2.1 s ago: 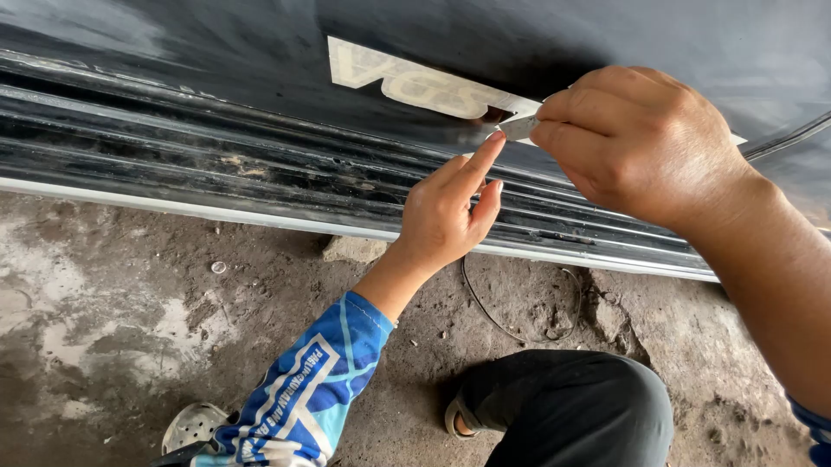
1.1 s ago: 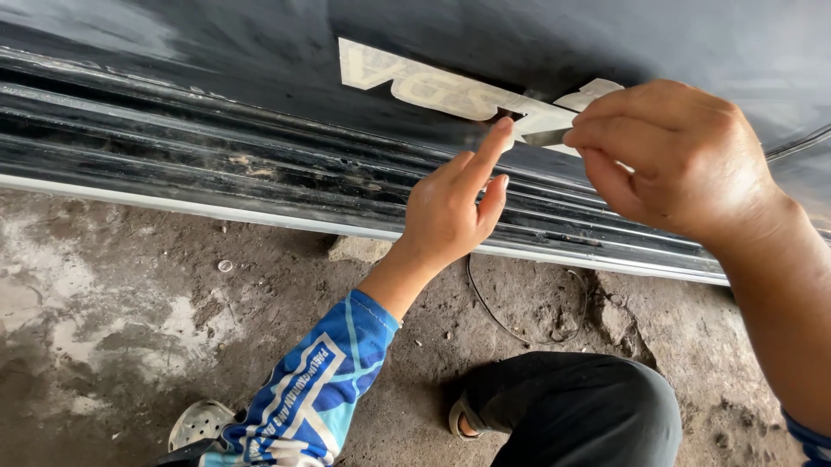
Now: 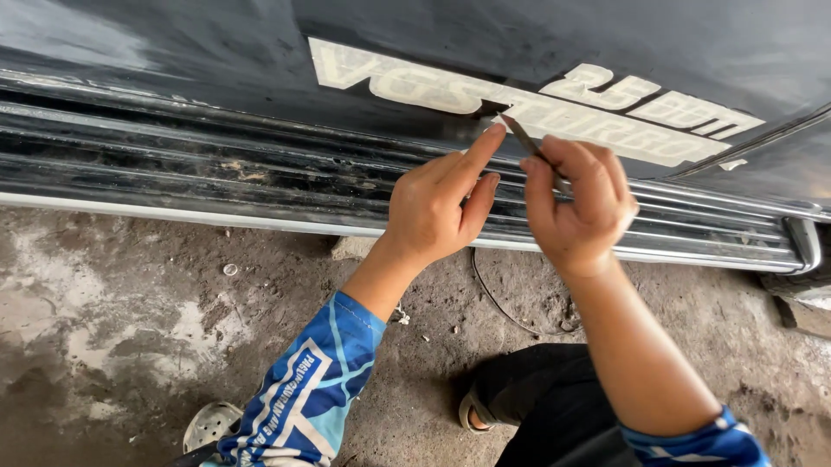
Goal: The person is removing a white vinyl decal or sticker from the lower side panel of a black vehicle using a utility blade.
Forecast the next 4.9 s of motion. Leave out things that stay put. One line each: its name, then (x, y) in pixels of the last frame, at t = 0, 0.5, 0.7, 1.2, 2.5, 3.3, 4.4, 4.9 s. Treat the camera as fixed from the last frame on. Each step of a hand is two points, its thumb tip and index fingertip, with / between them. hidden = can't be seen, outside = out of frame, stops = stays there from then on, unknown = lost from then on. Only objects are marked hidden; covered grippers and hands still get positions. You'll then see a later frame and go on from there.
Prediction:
metal utility blade: (530, 143) (509, 135) hidden hidden (527, 110) (521, 119) (566, 157) (564, 152)
thin white tape strip: (501, 126) (493, 141) (498, 142) (498, 142) (498, 142) (498, 142) (531, 130) (544, 129)
left hand: (492, 174)/(499, 123) (490, 178)/(488, 119) (500, 180)/(494, 111) (512, 187)/(496, 106) (506, 190)/(486, 110) (507, 200)/(486, 117) (522, 140)/(513, 117) (519, 126)/(517, 123)
right hand: (539, 149)/(551, 141) (526, 151)/(527, 149) (550, 132)/(545, 135) (564, 118)/(559, 121) (565, 114)/(559, 114) (558, 115)/(549, 118) (589, 157)/(602, 165) (587, 155)/(599, 162)

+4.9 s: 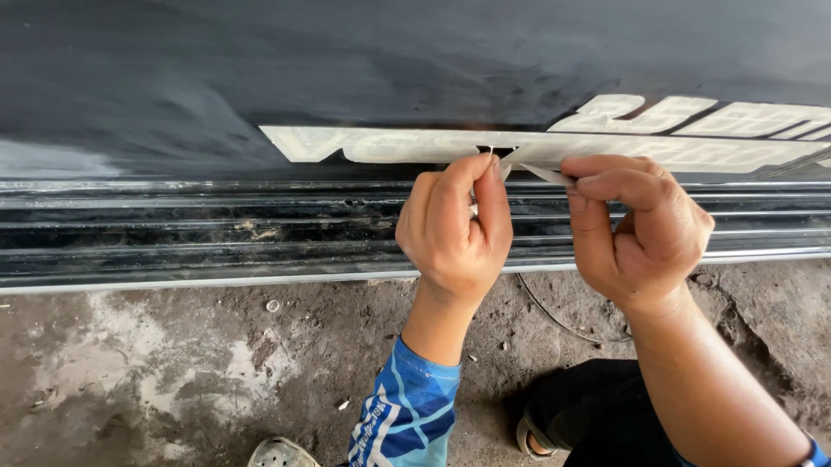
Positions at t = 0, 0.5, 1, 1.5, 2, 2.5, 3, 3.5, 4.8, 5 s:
metal utility blade: (552, 175) (552, 168) (555, 164) (547, 174) (548, 171) (537, 177) (531, 177) (533, 186) (529, 173) (532, 178)
left hand: (492, 156)/(484, 156) (509, 172)/(498, 177) (513, 182)/(504, 173) (521, 194)/(515, 156) (510, 196)/(495, 152) (510, 195)/(499, 154) (509, 197)/(503, 153) (511, 203)/(506, 159) (505, 189)/(500, 146) (504, 192)/(502, 146)
right hand: (582, 173)/(594, 184) (575, 173)/(593, 178) (577, 170)/(588, 175) (563, 182)/(576, 177) (572, 180)/(584, 178) (561, 185)/(570, 182) (552, 187)/(562, 184) (555, 198)/(558, 193) (549, 184)/(554, 176) (552, 191)/(555, 184)

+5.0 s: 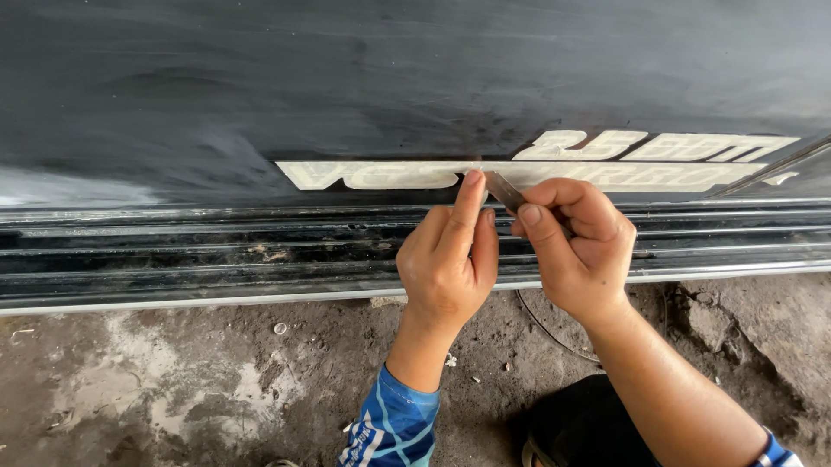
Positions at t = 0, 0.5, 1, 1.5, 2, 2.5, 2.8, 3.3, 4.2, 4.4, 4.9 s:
metal utility blade: (509, 195) (516, 201) (521, 234) (505, 215) (502, 236) (482, 261) (510, 245) (490, 288) (492, 288) (488, 288) (478, 298)
thin white tape strip: (482, 198) (480, 207) (478, 216) (420, 216) (440, 207) (452, 219) (467, 221) (467, 198) stops
left hand: (484, 208)/(474, 168) (493, 215)/(485, 177) (505, 236)/(479, 193) (391, 222)/(413, 236) (481, 244)/(472, 225) (469, 255)/(446, 262) (476, 266)/(476, 246) (449, 278)/(456, 278) (461, 294)/(471, 287) (448, 285)/(453, 286) (456, 302)/(453, 290)
right hand: (528, 206)/(530, 199) (539, 213)/(541, 208) (547, 235)/(551, 233) (531, 222)/(533, 180) (540, 238)/(527, 229) (503, 277)/(497, 263) (532, 252)/(529, 239) (494, 299)/(482, 268) (489, 292)/(487, 279) (483, 292)/(486, 281) (473, 310)/(475, 296)

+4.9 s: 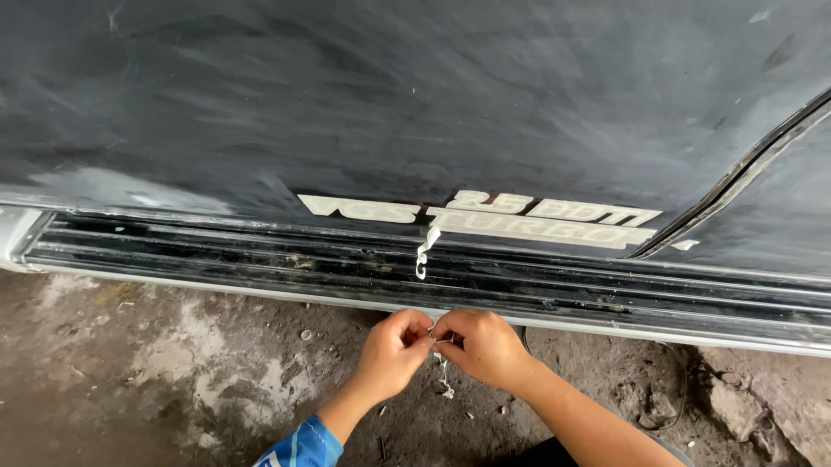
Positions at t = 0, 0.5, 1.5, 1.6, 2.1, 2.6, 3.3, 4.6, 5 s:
metal utility blade: (443, 337) (447, 342) (466, 303) (468, 297) (482, 290) (498, 284) (555, 280) (533, 285) (532, 285)
left hand: (429, 339)/(430, 328) (432, 335)/(435, 338) (434, 329)/(431, 331) (431, 335)/(431, 332) (439, 326)/(436, 319) (469, 298)/(448, 240) (504, 281)/(515, 237) (454, 270)/(459, 233) (454, 270)/(463, 233)
right hand: (437, 346)/(441, 335) (440, 350)/(434, 323) (459, 304)/(451, 295) (464, 299)/(457, 291) (469, 283)/(469, 280) (479, 274)/(479, 270) (536, 252)/(530, 257) (510, 259)/(509, 262) (507, 261)/(505, 263)

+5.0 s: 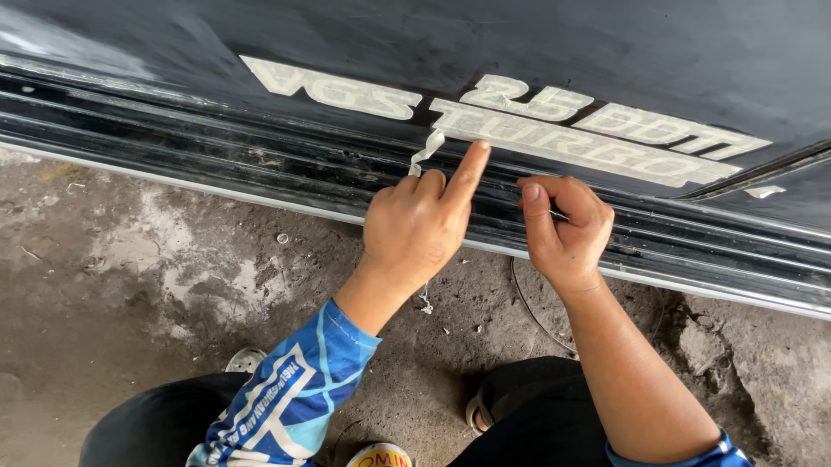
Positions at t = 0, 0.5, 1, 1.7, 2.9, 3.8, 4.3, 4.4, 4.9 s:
metal utility blade: (556, 214) (552, 213) (549, 210) (545, 210) (540, 212) (534, 213) stops
thin white tape strip: (425, 152) (389, 151) (404, 143) (404, 143) (404, 143) (404, 143) (404, 143) (404, 143) hidden
left hand: (462, 186)/(484, 137) (447, 184)/(439, 126) (482, 203)/(470, 140) (463, 184)/(460, 119) (470, 171)/(461, 112) (456, 168)/(460, 112) (464, 169)/(460, 121) (469, 162)/(460, 147) (469, 118)/(477, 139)
right hand: (530, 181)/(526, 183) (526, 181)/(524, 184) (524, 180)/(523, 181) (524, 180)/(522, 181) (518, 183)/(516, 181) stops

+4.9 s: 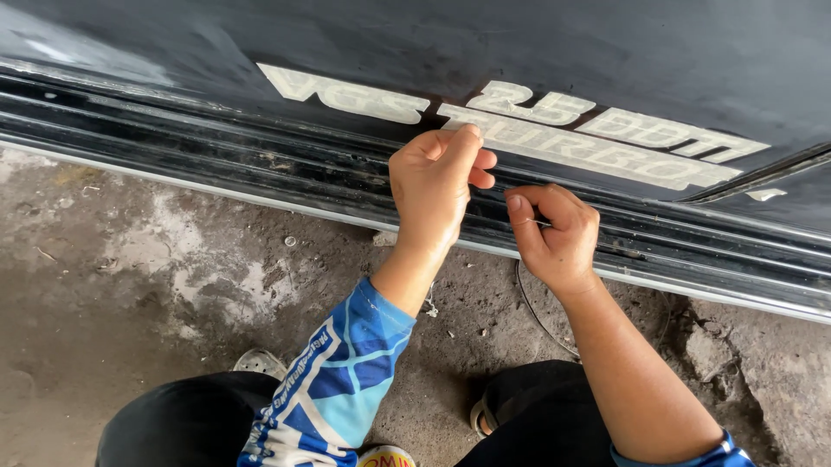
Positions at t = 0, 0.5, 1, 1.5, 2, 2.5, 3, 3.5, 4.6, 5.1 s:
left hand: (472, 129)/(480, 148) (475, 127)/(481, 145) (479, 125)/(485, 143) (484, 129)/(485, 142) (477, 125)/(486, 149) (487, 129)/(490, 143) (475, 130)/(467, 131) (484, 124)/(469, 138) stops

